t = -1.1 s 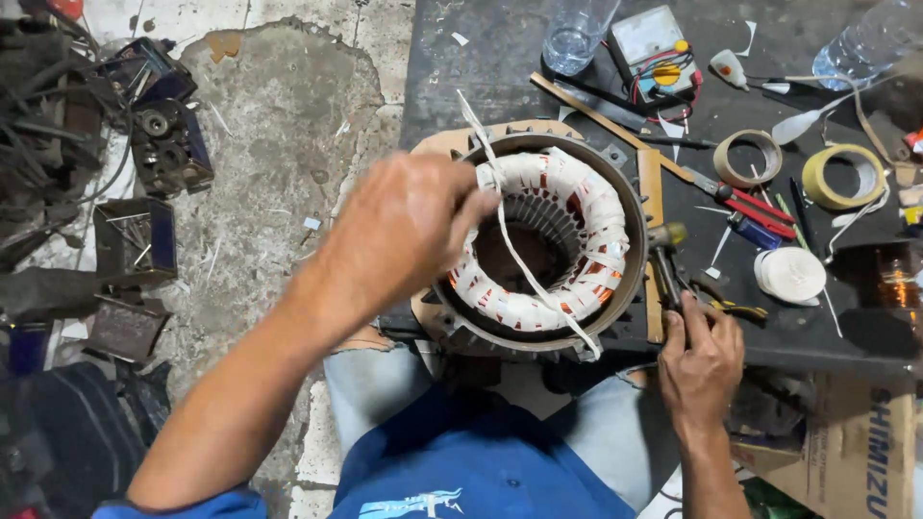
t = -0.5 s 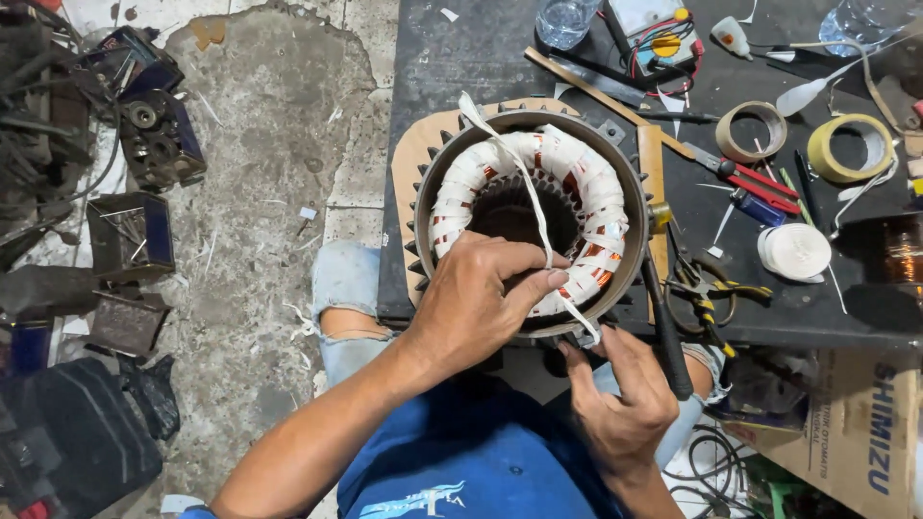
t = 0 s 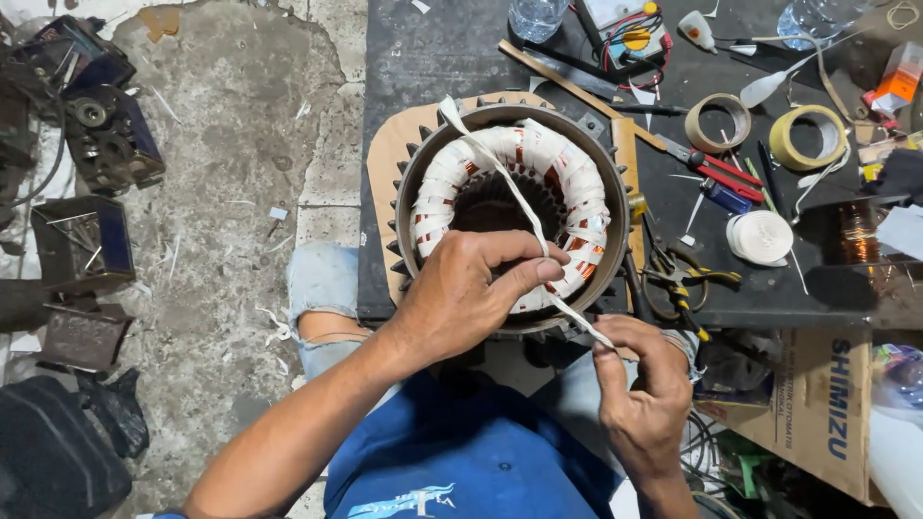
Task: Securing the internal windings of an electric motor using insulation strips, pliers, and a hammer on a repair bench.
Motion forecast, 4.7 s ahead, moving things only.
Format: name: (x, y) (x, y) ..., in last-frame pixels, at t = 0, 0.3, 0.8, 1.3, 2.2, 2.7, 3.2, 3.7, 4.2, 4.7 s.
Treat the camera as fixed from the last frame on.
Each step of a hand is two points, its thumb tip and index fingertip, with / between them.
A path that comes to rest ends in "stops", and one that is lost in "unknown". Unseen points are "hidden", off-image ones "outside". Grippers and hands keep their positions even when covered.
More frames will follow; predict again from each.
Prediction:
white binding tape strip: (542, 245) (568, 243) (596, 238) (611, 223) (609, 240) (593, 242) (588, 249) (588, 246) stops
left hand: (555, 261)/(562, 275) (573, 238)/(577, 271) (597, 239)/(550, 265) (587, 287)/(570, 286) (603, 255)/(564, 286) (589, 245)/(565, 277) (585, 249)/(582, 250) (574, 236)/(587, 232) (615, 253)/(599, 231) (587, 225)/(587, 228)
right hand: (608, 345)/(600, 336) (598, 393)/(578, 415) (699, 348)/(668, 393) (713, 347)/(691, 378) (631, 274)/(617, 264) (647, 318)/(639, 310) (563, 294)/(562, 287) (595, 263)/(594, 251) (595, 261)/(611, 222) (579, 293)/(605, 237)

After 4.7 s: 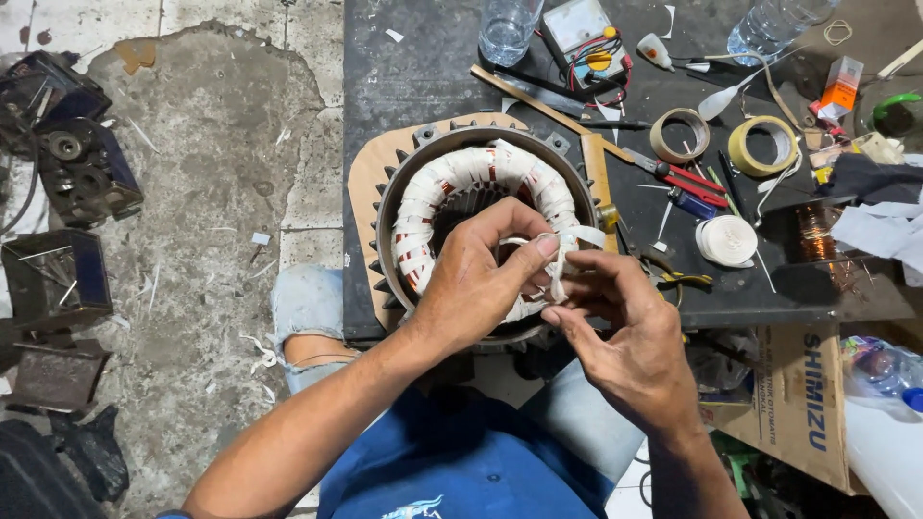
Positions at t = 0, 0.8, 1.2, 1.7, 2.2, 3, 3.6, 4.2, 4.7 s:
white binding tape strip: (560, 257) (535, 269) (533, 268) (546, 266) (538, 227) (568, 247) (563, 247) (553, 247) (568, 246)
yellow and black pliers: (662, 277) (662, 277) (662, 277) (662, 277) (662, 277) (687, 270) (702, 266) stops
large metal scissors: (639, 268) (639, 268) (639, 268) (639, 268) (639, 268) (639, 268) (643, 263) (658, 254) (686, 305)
left hand: (555, 240)/(555, 243) (508, 221)/(499, 234) (518, 236)/(493, 249) (502, 294)/(486, 314) (475, 205)/(469, 154) (523, 305)/(558, 284) (527, 307)/(513, 292) (527, 307)/(553, 284) (517, 307)/(512, 296)
right hand: (552, 305)/(572, 250) (750, 366)/(713, 382) (711, 282)/(698, 325) (680, 151)/(673, 201) (711, 228)/(706, 228) (706, 276)/(702, 265) (641, 303)/(650, 278) (672, 290)/(687, 277) (659, 339)/(677, 318)

